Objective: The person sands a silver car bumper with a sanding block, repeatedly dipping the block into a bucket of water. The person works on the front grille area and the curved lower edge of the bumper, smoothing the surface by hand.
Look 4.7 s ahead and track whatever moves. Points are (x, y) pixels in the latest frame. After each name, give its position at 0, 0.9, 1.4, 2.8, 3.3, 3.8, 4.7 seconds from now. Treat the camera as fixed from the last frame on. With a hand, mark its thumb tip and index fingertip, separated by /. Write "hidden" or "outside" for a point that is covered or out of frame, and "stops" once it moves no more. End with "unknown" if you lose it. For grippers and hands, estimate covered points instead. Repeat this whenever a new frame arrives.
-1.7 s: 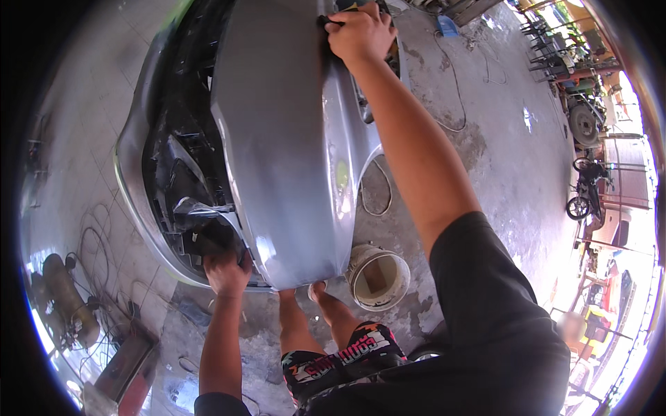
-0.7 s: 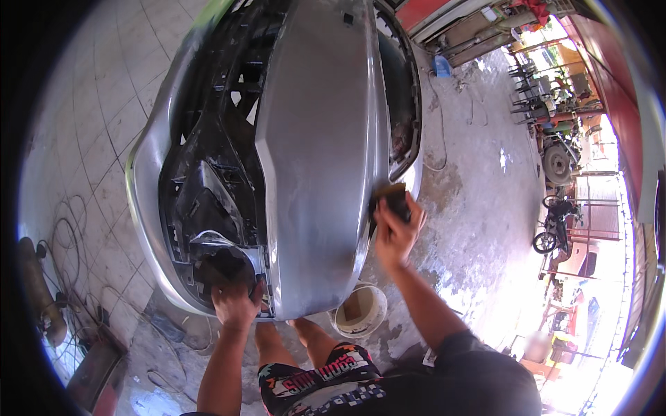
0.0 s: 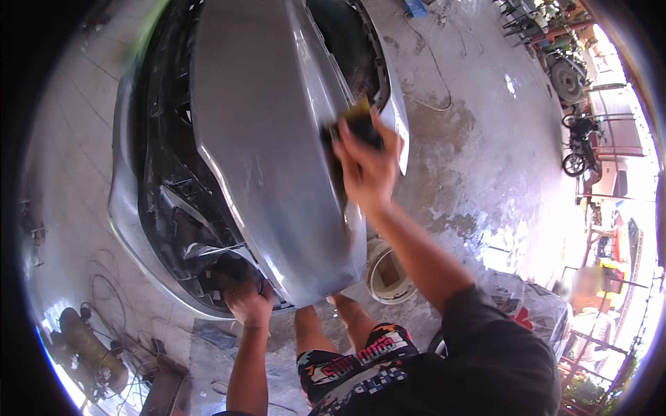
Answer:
black sanding block with yellow sandpaper: (358, 126) (294, 33) (303, 91) (319, 142) (295, 79) (305, 107) (330, 206)
left hand: (265, 281)/(250, 271) (263, 278)/(253, 285) (254, 280)/(246, 281) (253, 279)/(244, 285) (251, 277)/(241, 284) (250, 276)/(236, 287) (254, 283)/(243, 291)
right hand: (335, 147)/(339, 129) (287, 40)/(308, 35) (292, 103)/(320, 80) (309, 161)/(330, 131) (269, 87)/(305, 63) (284, 118)/(318, 96) (318, 228)/(343, 189)

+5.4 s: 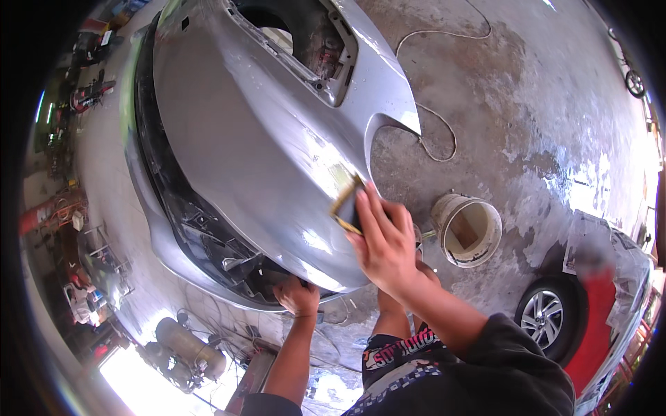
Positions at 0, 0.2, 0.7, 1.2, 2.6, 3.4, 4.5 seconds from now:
black sanding block with yellow sandpaper: (352, 207) (323, 174) (352, 206) (319, 174) (288, 151) (368, 225) (204, 77)
left hand: (312, 272)/(304, 282) (309, 275)/(300, 283) (307, 270)/(299, 282) (304, 268)/(294, 279) (307, 267)/(299, 279) (302, 269)/(293, 272) (307, 268)/(301, 276)
right hand: (346, 226)/(363, 185) (321, 212)/(340, 162) (341, 229)/(363, 183) (314, 207)/(335, 157) (281, 185)/(307, 134) (364, 249)/(370, 211) (210, 102)/(199, 94)

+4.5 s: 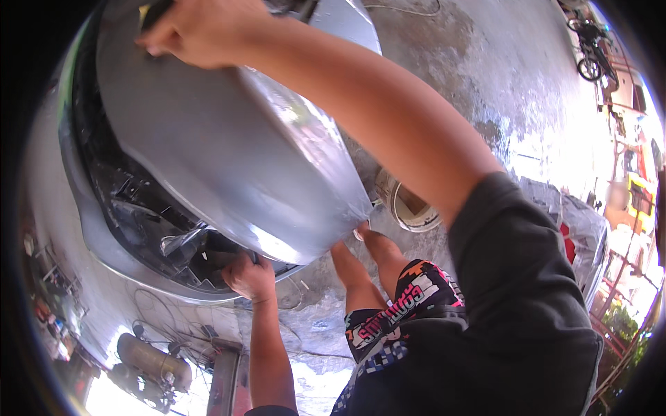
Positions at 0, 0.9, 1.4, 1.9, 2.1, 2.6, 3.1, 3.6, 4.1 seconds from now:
black sanding block with yellow sandpaper: (157, 19) (415, 178) (374, 259) (406, 220) (418, 208) (412, 193) (355, 141) (322, 148) (309, 88)
left hand: (257, 248)/(251, 259) (250, 253)/(230, 251) (371, 290)/(344, 265) (418, 255)/(376, 194) (292, 128)/(255, 60) (342, 178)/(287, 112) (353, 252)/(331, 204) (197, 69)/(164, 37) (208, 65)/(176, 30)
right hand: (158, 46)/(148, 38) (448, 209)/(416, 150) (401, 285)/(368, 243) (424, 228)/(393, 194) (431, 200)/(403, 179) (419, 181)/(399, 169) (349, 167)/(361, 124) (323, 179)/(320, 156) (301, 123)/(309, 88)

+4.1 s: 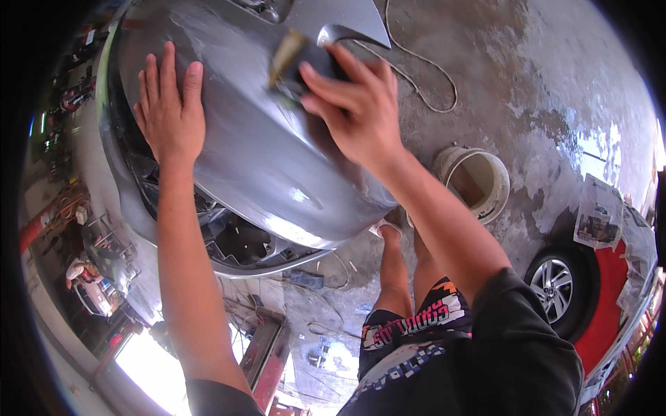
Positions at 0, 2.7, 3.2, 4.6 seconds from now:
black sanding block with yellow sandpaper: (303, 71) (332, 126) (373, 77) hidden
left hand: (199, 68)/(169, 44) (204, 63)/(169, 49) (184, 72)/(158, 49) (119, 96)/(107, 74)
right hand: (301, 107)/(301, 71) (322, 150)/(323, 122) (402, 75)/(398, 51) (445, 175)/(449, 171)

